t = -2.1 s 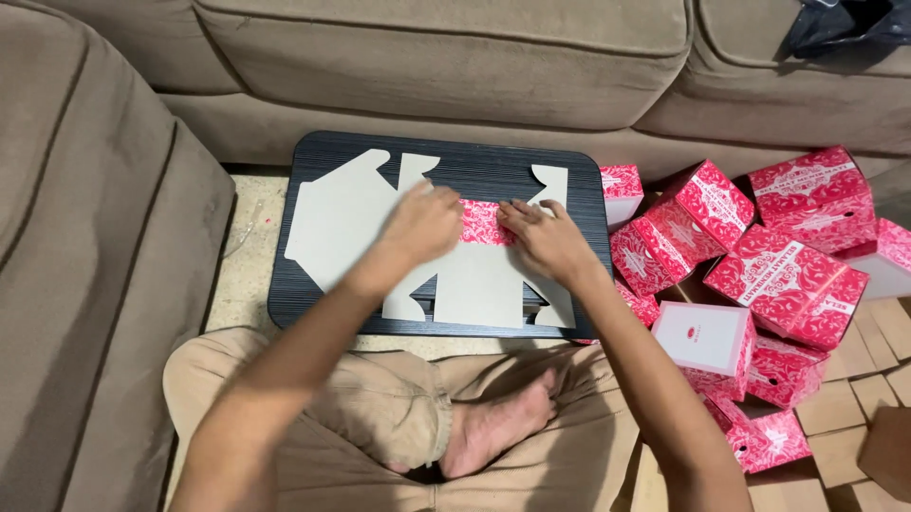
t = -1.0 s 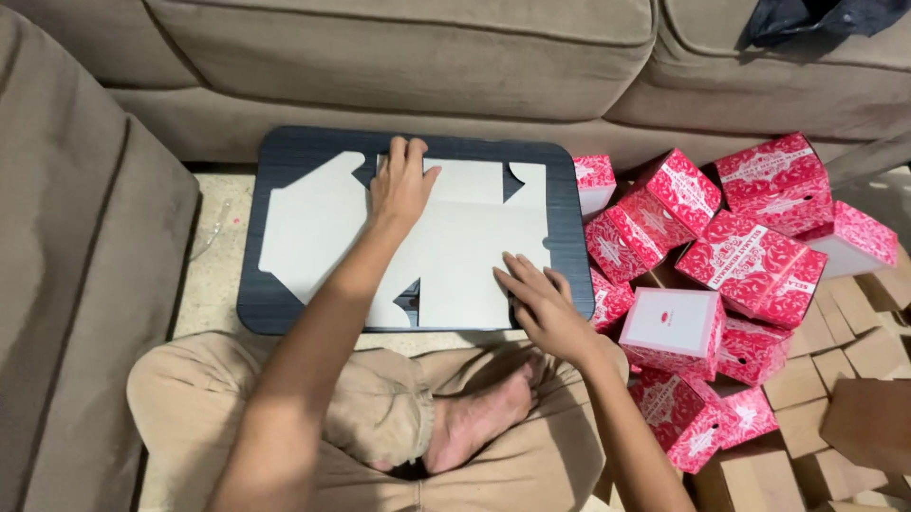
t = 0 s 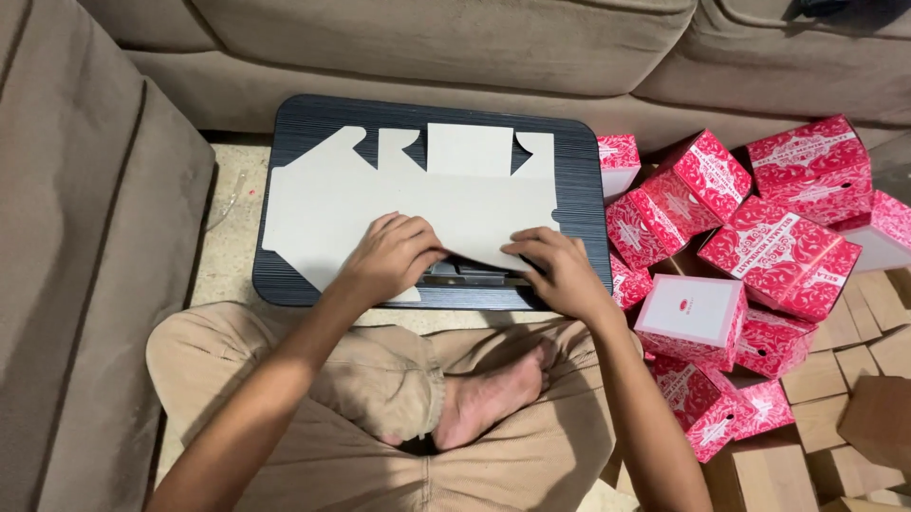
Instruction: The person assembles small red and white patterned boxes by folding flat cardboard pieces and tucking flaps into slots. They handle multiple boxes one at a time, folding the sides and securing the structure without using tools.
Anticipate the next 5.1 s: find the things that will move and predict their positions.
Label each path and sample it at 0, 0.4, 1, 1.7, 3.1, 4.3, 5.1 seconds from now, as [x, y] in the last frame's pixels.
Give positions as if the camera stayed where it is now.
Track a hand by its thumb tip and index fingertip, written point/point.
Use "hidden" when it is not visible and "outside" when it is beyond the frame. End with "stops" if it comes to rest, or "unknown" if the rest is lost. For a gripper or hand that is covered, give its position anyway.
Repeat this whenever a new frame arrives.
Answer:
red and white patterned cardboard box blank: [427, 209] [428, 206] [427, 198] [459, 193] stops
left hand: [441, 256]/[439, 253] [458, 258]/[437, 253] [460, 232]/[466, 203] [410, 279]/[413, 223] [439, 231]/[427, 183] [417, 157]/[433, 153] [396, 150]/[391, 123]
right hand: [523, 273]/[506, 255] [498, 259]/[502, 251] [475, 242]/[469, 207] [625, 197]/[583, 166] [465, 230]/[453, 200] [477, 160]/[456, 149] [480, 158]/[472, 145]

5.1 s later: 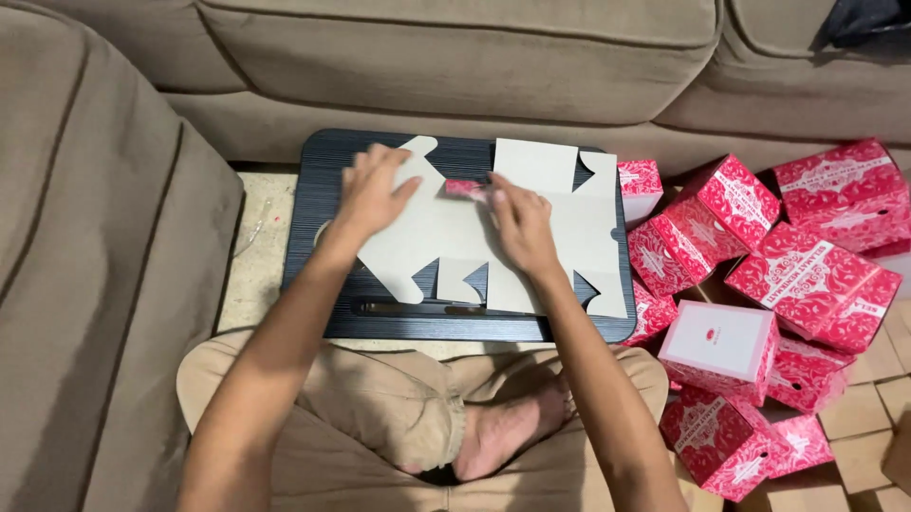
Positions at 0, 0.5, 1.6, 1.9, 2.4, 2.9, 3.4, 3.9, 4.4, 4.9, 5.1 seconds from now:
red and white patterned cardboard box blank: [481, 228] [489, 222] [497, 215] [498, 216] [499, 221] [504, 214] [507, 222] [510, 218] [512, 220] [512, 225] [526, 286]
left hand: [416, 182]/[410, 155] [408, 200]/[382, 150] [387, 194]/[402, 188] [407, 199]/[408, 174] [410, 195]/[409, 176] [405, 134]/[390, 139] [430, 208]/[425, 197] [409, 231]/[406, 229] [403, 223]/[383, 189] [387, 220]/[391, 195] [399, 205]/[389, 183]
right hand: [499, 190]/[490, 176] [424, 185]/[440, 161] [459, 194]/[424, 179] [429, 199]/[414, 182] [447, 184]/[434, 161] [446, 288]/[436, 241] [438, 257]/[443, 231] [437, 245]/[452, 239] [440, 238]/[462, 215] [440, 253]/[419, 220] [427, 262]/[424, 220]

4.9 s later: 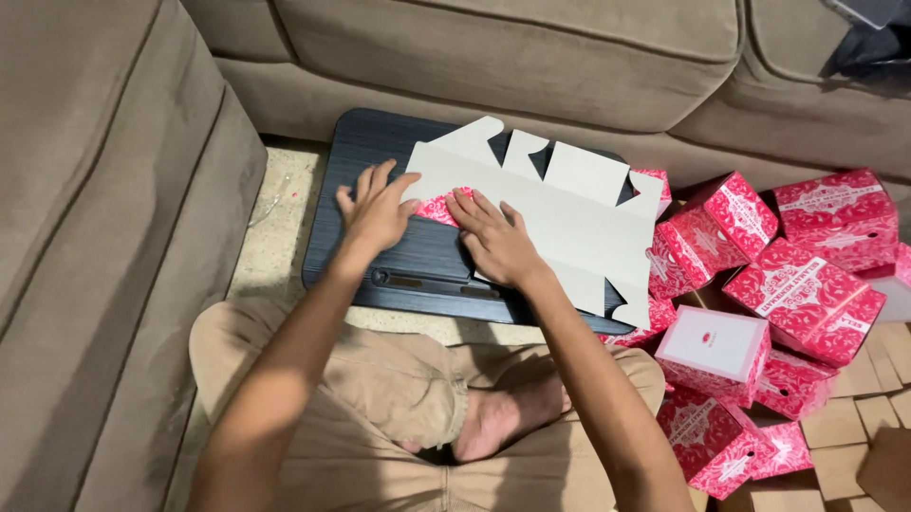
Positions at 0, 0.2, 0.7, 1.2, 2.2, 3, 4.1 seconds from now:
red and white patterned cardboard box blank: [534, 216] [542, 275] [472, 324] [480, 316] [506, 325] [505, 340] [505, 318]
left hand: [414, 201]/[419, 178] [426, 188]/[418, 166] [460, 207]/[483, 171] [477, 195]/[489, 181] [480, 222]/[492, 180] [483, 223]/[493, 202] [501, 216]/[498, 182]
right hand: [465, 236]/[446, 203] [452, 242]/[450, 204] [508, 208]/[518, 186] [511, 200]/[520, 185] [512, 207]/[524, 184] [516, 211]/[513, 199] [508, 205]/[503, 180]

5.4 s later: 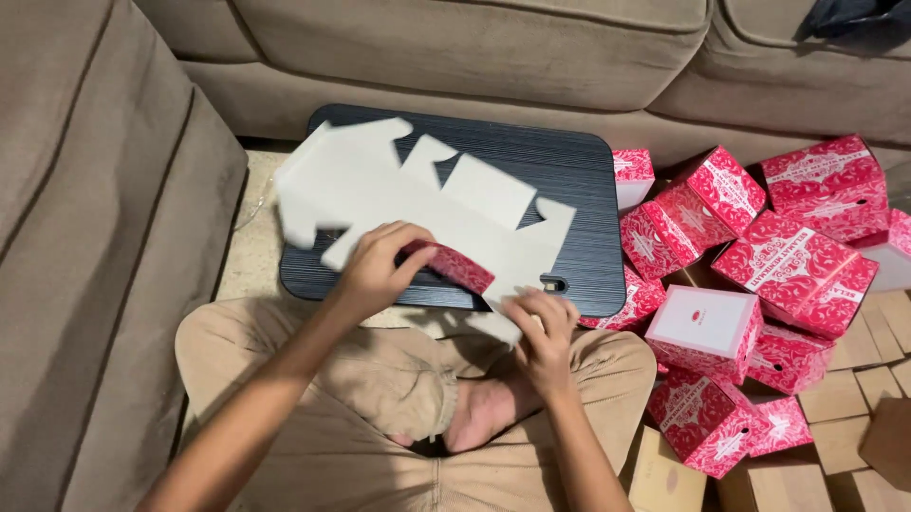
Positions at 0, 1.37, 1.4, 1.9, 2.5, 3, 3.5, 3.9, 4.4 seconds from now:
red and white patterned cardboard box blank: [424, 216] [428, 216] [428, 217] [428, 226] [430, 225] [427, 226] [425, 236] [422, 232] [448, 203]
left hand: [438, 251]/[437, 246] [463, 268]/[469, 272] [463, 268]/[470, 272] [472, 270]/[479, 277] [474, 274]/[484, 277] [474, 275]/[483, 280] [479, 278]/[487, 283] [486, 304]/[493, 286] [508, 194]/[500, 237]
right hand: [505, 332]/[505, 307] [512, 286]/[507, 279] [513, 286]/[507, 279] [516, 279]/[516, 273] [515, 284]/[515, 279] [505, 284]/[509, 271] [505, 283]/[516, 257] [496, 289]/[512, 281] [510, 297]/[508, 293]

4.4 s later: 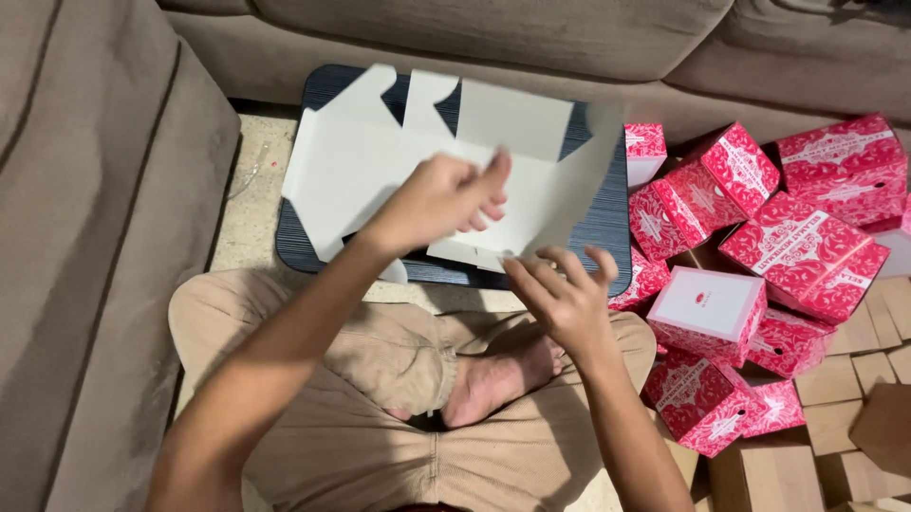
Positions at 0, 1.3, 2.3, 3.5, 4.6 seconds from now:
red and white patterned cardboard box blank: [448, 171] [465, 186] [442, 234] [524, 161] [556, 189]
left hand: [514, 159]/[502, 208] [502, 235]/[482, 180] [540, 258]/[526, 225] [455, 217]/[461, 211] [471, 244]/[484, 226]
right hand: [510, 271]/[508, 267] [620, 256]/[620, 240] [538, 251]/[558, 238] [569, 238]/[593, 222] [526, 237]/[526, 225]

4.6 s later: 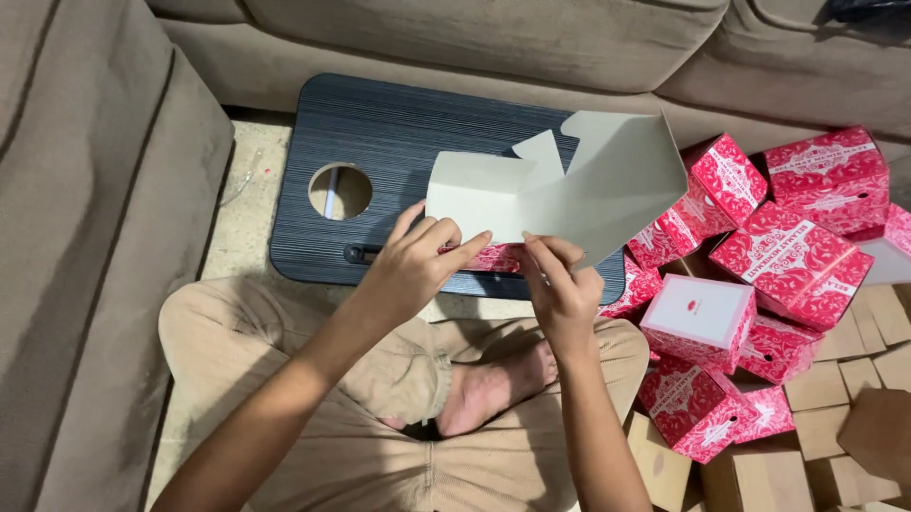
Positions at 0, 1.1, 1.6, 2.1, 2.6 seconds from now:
left hand: [470, 256]/[483, 237] [482, 276]/[491, 261] [484, 274]/[478, 265] stops
right hand: [525, 248]/[525, 237] [524, 258]/[515, 262] [514, 264]/[511, 264] [505, 262]/[502, 256] [520, 262]/[511, 262]

